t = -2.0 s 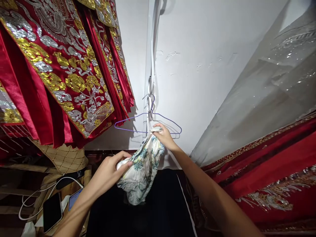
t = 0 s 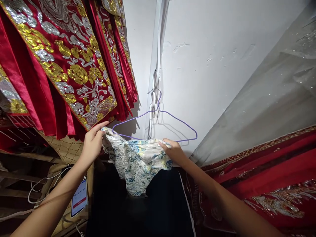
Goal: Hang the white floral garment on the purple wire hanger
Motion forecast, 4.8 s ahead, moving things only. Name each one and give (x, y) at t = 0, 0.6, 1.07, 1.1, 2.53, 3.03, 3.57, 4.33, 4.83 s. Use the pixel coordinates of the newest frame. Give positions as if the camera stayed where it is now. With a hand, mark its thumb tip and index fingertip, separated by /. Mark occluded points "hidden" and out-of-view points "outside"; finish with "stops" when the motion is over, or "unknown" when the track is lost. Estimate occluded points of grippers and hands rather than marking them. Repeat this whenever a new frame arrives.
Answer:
white floral garment: (137, 163) (142, 159) (142, 162) (142, 162) (161, 153) (153, 150) (169, 154) (139, 178) (136, 154)
purple wire hanger: (156, 126) (160, 124) (160, 125) (160, 125) (161, 121) (155, 121) (162, 117) (144, 135) (142, 123)
left hand: (105, 131)/(110, 123) (114, 126)/(111, 124) (112, 130)/(108, 129) (113, 128)/(109, 127) (127, 119)/(130, 121) (117, 126)/(117, 130) (148, 147)/(144, 112) (143, 131)/(148, 118) unknown

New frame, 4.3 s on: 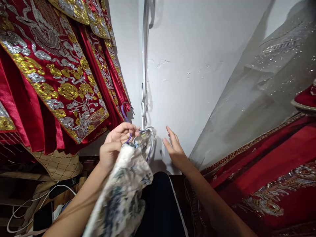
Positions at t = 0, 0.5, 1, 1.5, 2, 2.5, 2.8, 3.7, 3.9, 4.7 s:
white floral garment: (124, 188) (127, 164) (134, 155) (136, 161) (135, 162) (134, 160) (134, 159) (133, 154) (133, 153) (139, 155)
purple wire hanger: (126, 145) (128, 133) (134, 129) (137, 133) stops
right hand: (164, 139)/(166, 126) (173, 123)/(166, 127) (181, 122)/(173, 123) (162, 162)/(165, 157) (150, 135)/(150, 135) (144, 175)/(146, 180) (143, 177)/(148, 187) (137, 183)/(134, 190) (138, 183)/(134, 189) (149, 179)/(144, 185)

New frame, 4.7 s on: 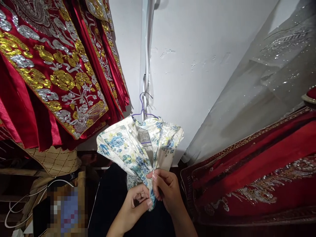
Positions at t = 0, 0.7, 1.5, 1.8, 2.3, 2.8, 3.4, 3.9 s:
white floral garment: (141, 150) (140, 160) (138, 152) (143, 158) (131, 151) (146, 168) (137, 184) (146, 185)
left hand: (155, 201)/(153, 204) (153, 212)/(147, 213) (145, 171)/(144, 172) (147, 136)/(148, 131) (85, 138)/(89, 138) (126, 160)/(128, 159) (136, 158)/(137, 156) (138, 176)/(137, 183)
right hand: (153, 174)/(148, 180) (156, 131)/(149, 134) (156, 145)/(159, 155) (155, 138)/(157, 148) (143, 165)/(144, 174) (147, 186)/(146, 196) (142, 170)/(132, 169) (156, 155)/(153, 153)

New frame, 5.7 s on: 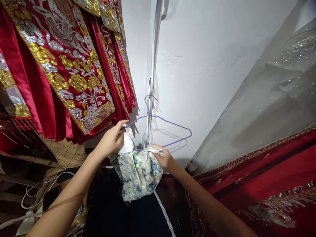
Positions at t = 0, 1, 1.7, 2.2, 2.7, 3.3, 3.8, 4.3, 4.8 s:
white floral garment: (138, 171) (149, 155) (150, 149) (102, 191) (123, 161) (136, 153) (131, 152) (136, 147) (138, 145)
purple wire hanger: (152, 130) (146, 124) (144, 123) (93, 158) (140, 139) (147, 127) stops
left hand: (125, 134)/(129, 127) (117, 122)/(121, 119) (118, 126)/(117, 130) (109, 124)/(116, 141) (110, 150)/(125, 146) (133, 175)/(133, 168) (121, 174)/(114, 169) (142, 173)/(144, 176) (140, 171)/(141, 174)

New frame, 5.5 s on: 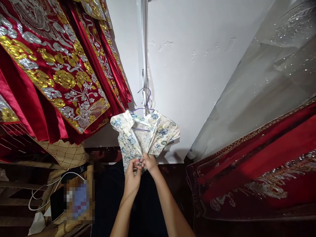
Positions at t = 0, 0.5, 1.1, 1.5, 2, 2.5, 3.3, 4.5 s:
white floral garment: (143, 137) (139, 138) (139, 138) (140, 138) (140, 139) (140, 138) (140, 142) (150, 144)
left hand: (141, 166)/(141, 162) (145, 164)/(146, 166) (144, 165)/(145, 169) (141, 165)/(143, 163) (143, 166)/(144, 167) (144, 166)/(145, 167) (138, 146)/(138, 139) (134, 160)/(133, 161)
right hand: (143, 153)/(141, 161) (143, 158)/(144, 167) (142, 161)/(145, 166) (139, 164)/(143, 166) (143, 161)/(145, 167) (148, 157)/(147, 163) (150, 131)/(149, 137) (146, 164)/(144, 171)

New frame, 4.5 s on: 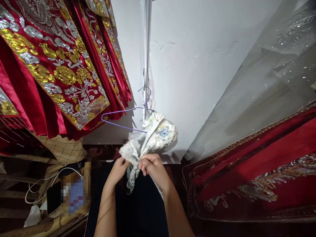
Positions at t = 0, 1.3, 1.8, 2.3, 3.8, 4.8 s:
white floral garment: (148, 144) (140, 161) (139, 179) (143, 180) (135, 163) (130, 161)
purple wire hanger: (141, 119) (141, 119) (141, 119) (141, 119) (155, 120) (146, 125)
left hand: (131, 158)/(131, 159) (136, 158)/(138, 160) (138, 161)/(150, 164) (132, 164)/(129, 174) unknown
right hand: (143, 162)/(141, 169) (142, 156)/(136, 160) (141, 178)/(136, 168) (149, 152)/(145, 144) (160, 139)/(158, 139) (153, 146)/(152, 140)

